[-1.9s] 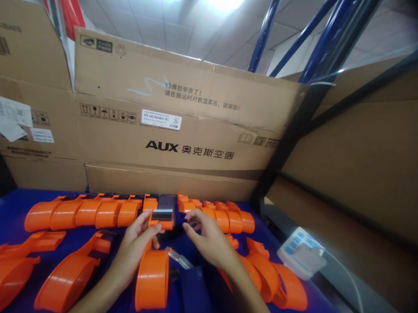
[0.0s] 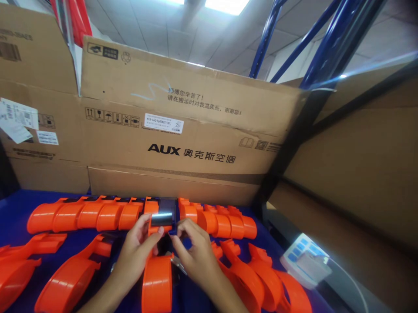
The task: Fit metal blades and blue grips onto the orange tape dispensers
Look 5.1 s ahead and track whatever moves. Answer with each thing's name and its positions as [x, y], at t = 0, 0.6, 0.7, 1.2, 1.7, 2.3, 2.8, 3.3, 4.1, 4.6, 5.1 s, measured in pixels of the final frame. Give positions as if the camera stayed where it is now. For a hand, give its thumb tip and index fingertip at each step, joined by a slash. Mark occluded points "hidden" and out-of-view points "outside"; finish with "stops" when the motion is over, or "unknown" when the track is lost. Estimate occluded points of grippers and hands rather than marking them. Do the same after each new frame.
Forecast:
orange tape dispenser: [157, 273] [158, 275] [158, 275] [156, 284] [156, 284] [141, 268] [142, 272] [143, 273] [152, 277] [151, 273] hidden
blue plastic grip: [174, 232] [173, 232] [173, 232] [178, 231] [168, 234] [135, 213] [138, 214] [139, 215] [156, 223] [150, 219] hidden
left hand: [164, 225]/[160, 216] [166, 228]/[161, 217] [167, 229]/[161, 217] [170, 233]/[166, 211] [174, 239]/[176, 223] [138, 211]/[155, 206] [140, 211]/[159, 209] [139, 214]/[157, 208] [158, 222]/[166, 214] [154, 217]/[173, 222] unknown
right hand: [175, 232]/[179, 239] [174, 233]/[178, 242] [174, 234]/[178, 242] [184, 224]/[181, 214] [174, 231]/[178, 229] [153, 289]/[160, 284] [155, 286]/[152, 273] [155, 277]/[155, 276] [187, 218]/[192, 231] [179, 227]/[182, 229] [182, 226]/[182, 213]

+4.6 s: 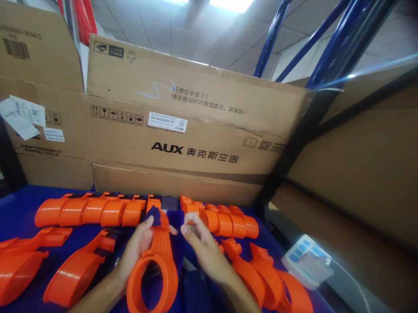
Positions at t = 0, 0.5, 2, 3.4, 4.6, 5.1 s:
orange tape dispenser: [154, 268] hidden [160, 226] [99, 240] [93, 272] [93, 272]
orange tape dispenser: [20, 268] [20, 268] [20, 268] [20, 268] [20, 268] [13, 263]
blue plastic grip: [188, 226] [188, 221] [177, 237] [140, 195] hidden hidden
right hand: [182, 224]/[185, 226] [185, 223]/[185, 210] [173, 249]/[177, 214] [212, 216]/[188, 213] [211, 218]/[189, 219] [212, 220]/[186, 223]

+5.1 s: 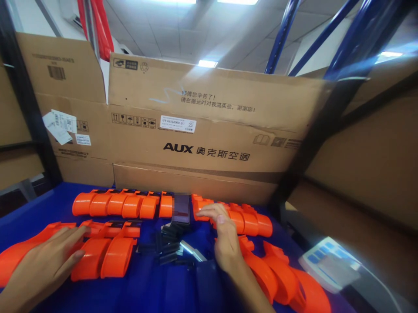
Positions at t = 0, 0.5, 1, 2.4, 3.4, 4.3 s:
orange tape dispenser: [65, 237] [129, 237] [195, 237] [174, 234] [177, 234] [183, 235]
metal blade: hidden hidden hidden [188, 242] [203, 208] [193, 202]
right hand: [222, 214]/[198, 217] [201, 217]/[190, 214] [207, 204]/[197, 205] [197, 239]/[195, 241] [201, 207]/[202, 203] [203, 208]/[201, 199]

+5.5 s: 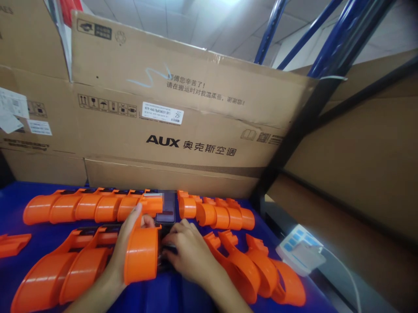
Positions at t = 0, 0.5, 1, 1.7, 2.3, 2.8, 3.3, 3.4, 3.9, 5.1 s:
orange tape dispenser: [142, 246] hidden hidden [165, 267] [158, 268] [157, 268] [156, 269] [156, 269] [159, 270] [161, 264]
black roller: hidden hidden [176, 242] [173, 213] [164, 211] [163, 211] [164, 213] [164, 212] [165, 215] [161, 212]
blue plastic grip: hidden hidden hidden hidden hidden hidden hidden hidden [184, 225] [175, 218]
right hand: [165, 250]/[163, 246] [164, 251]/[165, 246] [175, 242]/[175, 238] [183, 218]/[181, 213] [197, 214]/[197, 228] [183, 227]/[183, 235] [180, 237]/[186, 231] [180, 237]/[184, 229] [184, 227]/[181, 223] [176, 223]/[178, 223]

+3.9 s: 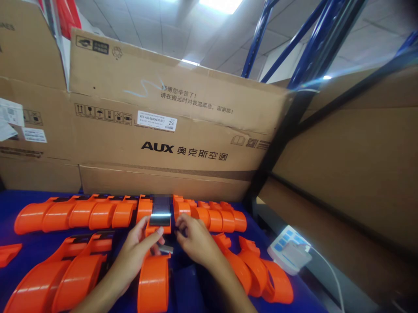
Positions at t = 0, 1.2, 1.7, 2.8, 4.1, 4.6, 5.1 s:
blue plastic grip: [178, 229] [170, 222] [170, 226] [169, 231] [143, 225] [150, 225] [156, 224]
blue plastic grip: hidden hidden hidden hidden hidden [180, 228] [169, 224]
left hand: [163, 226]/[161, 222] [161, 222]/[158, 219] [162, 223]/[157, 217] [168, 235]/[172, 218] [142, 220]/[155, 211] unknown
right hand: [179, 231]/[175, 227] [170, 226]/[172, 226] [172, 229]/[172, 234] [172, 224]/[172, 215] [175, 234]/[179, 244] [175, 218]/[178, 225] [171, 226]/[174, 223]

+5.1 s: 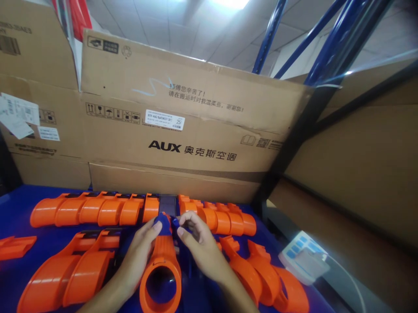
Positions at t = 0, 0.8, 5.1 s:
orange tape dispenser: [161, 272] [173, 244] [84, 275]
orange tape dispenser: [14, 247] [14, 247] [43, 215]
left hand: [160, 221]/[164, 216] [159, 228]/[157, 208] [76, 225]/[72, 205]
right hand: [178, 227]/[181, 224] [178, 233]/[178, 212] [189, 213]/[176, 218]

